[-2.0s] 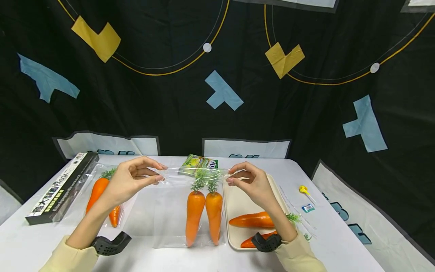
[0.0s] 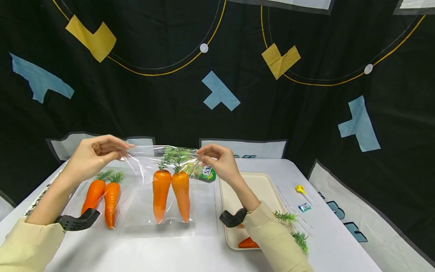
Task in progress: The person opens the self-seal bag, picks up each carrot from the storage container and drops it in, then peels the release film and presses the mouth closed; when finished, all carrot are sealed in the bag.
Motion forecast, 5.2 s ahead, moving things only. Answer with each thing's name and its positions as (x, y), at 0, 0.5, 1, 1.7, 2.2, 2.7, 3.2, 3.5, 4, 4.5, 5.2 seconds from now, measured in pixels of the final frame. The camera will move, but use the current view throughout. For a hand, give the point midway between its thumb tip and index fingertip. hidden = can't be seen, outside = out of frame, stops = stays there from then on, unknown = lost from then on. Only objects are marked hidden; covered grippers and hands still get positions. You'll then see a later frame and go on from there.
clear bag holding two carrots: (163, 187) (152, 174) (151, 173) (150, 176) (149, 179) stops
left hand: (122, 149) (117, 140) (120, 140) (122, 141) (124, 146) (124, 147) (124, 151) (126, 150) (163, 161) (188, 196) (195, 216)
right hand: (195, 156) (181, 146) (177, 143) (176, 149) (174, 153) (174, 156) (178, 157) (182, 160) (192, 175) (206, 194) (213, 195)

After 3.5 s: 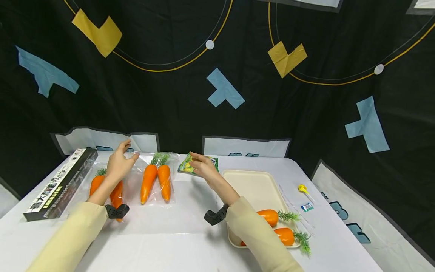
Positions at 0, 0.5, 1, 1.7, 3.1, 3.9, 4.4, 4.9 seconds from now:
clear self-seal bag: (172, 211) (172, 211) (172, 211) (175, 213) (178, 227) (185, 229) (193, 225) (192, 218)
left hand: (130, 146) (167, 158) (191, 194) (198, 214) (202, 218) (204, 209) (211, 202) (203, 191)
right hand: (185, 158) (195, 173) (210, 192) (216, 194) (217, 195) (216, 205) (226, 196) (222, 189)

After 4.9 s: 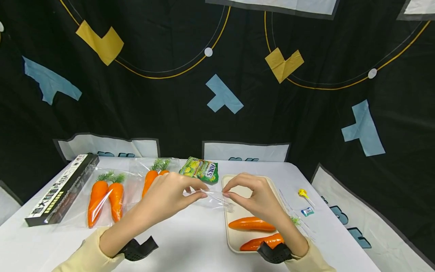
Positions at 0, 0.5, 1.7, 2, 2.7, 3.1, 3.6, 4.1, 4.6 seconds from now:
orange carrot with green leaves: (256, 224) (256, 224) (256, 224) (256, 224) (256, 224) (256, 224) (257, 223) (258, 215) (260, 191)
left hand: (202, 194) (200, 195) (199, 184) (203, 187) stops
right hand: (220, 192) (216, 196) (227, 197) (227, 198) (244, 203) (257, 214) (263, 219) (264, 212) (268, 190)

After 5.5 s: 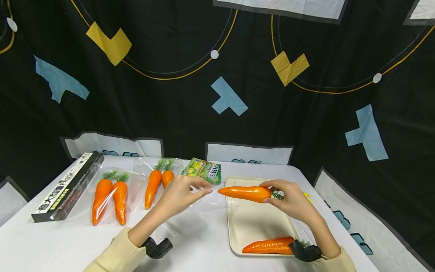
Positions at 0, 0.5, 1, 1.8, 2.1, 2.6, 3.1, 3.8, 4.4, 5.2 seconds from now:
clear self-seal bag: (192, 217) (191, 217) (189, 217) (186, 217) (186, 217) (185, 217) (185, 218) (185, 220) stops
orange carrot with green leaves: (250, 194) (225, 198) (215, 203) (212, 214) (210, 218) (209, 217) (203, 217) (196, 218) stops
left hand: (207, 189) (208, 190) (206, 194) (204, 197) (204, 196) (204, 195) (205, 198) (206, 202) (207, 206) (207, 206)
right hand: (256, 193) (228, 195) (217, 202) (219, 210) (225, 211) (233, 212) (228, 208) (221, 212) (218, 211) (257, 219)

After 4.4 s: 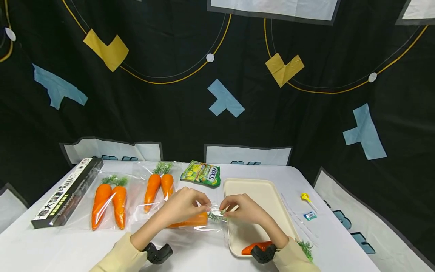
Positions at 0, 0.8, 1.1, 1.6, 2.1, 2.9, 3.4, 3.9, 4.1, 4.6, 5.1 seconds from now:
orange carrot with green leaves: (262, 246) (262, 246) (262, 246) (271, 244) (269, 230) (240, 214) (221, 219) (216, 225) (216, 229) stops
right hand: (217, 213) (255, 221) (271, 229) (275, 241) (274, 229) (246, 212) (227, 215) (220, 223) (219, 227) (231, 230) (237, 231)

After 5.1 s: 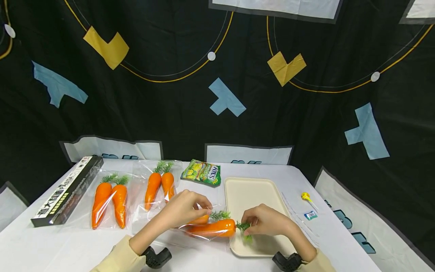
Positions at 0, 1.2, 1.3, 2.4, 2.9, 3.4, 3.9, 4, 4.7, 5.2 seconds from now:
clear self-seal bag: (184, 226) (184, 227) (184, 227) (186, 227) (186, 226) (186, 227) (186, 228) (186, 228) (189, 223) (194, 218)
orange carrot with green leaves: (196, 221) (196, 221) (196, 221) (196, 221) (196, 221) (196, 221) (196, 221) (196, 221) (190, 213) (183, 216)
orange carrot with green leaves: (216, 229) (194, 228) (194, 228) (189, 230) (189, 230) (189, 230) (189, 230) (189, 230) (190, 229) (198, 227)
left hand: (205, 211) (205, 211) (206, 211) (201, 203) (203, 200) (204, 204) (208, 207) (207, 207) (199, 191) (189, 174)
right hand: (238, 230) (215, 226) (215, 226) (228, 238) (227, 241) (226, 240) (227, 237) (227, 238) (228, 224) (239, 205)

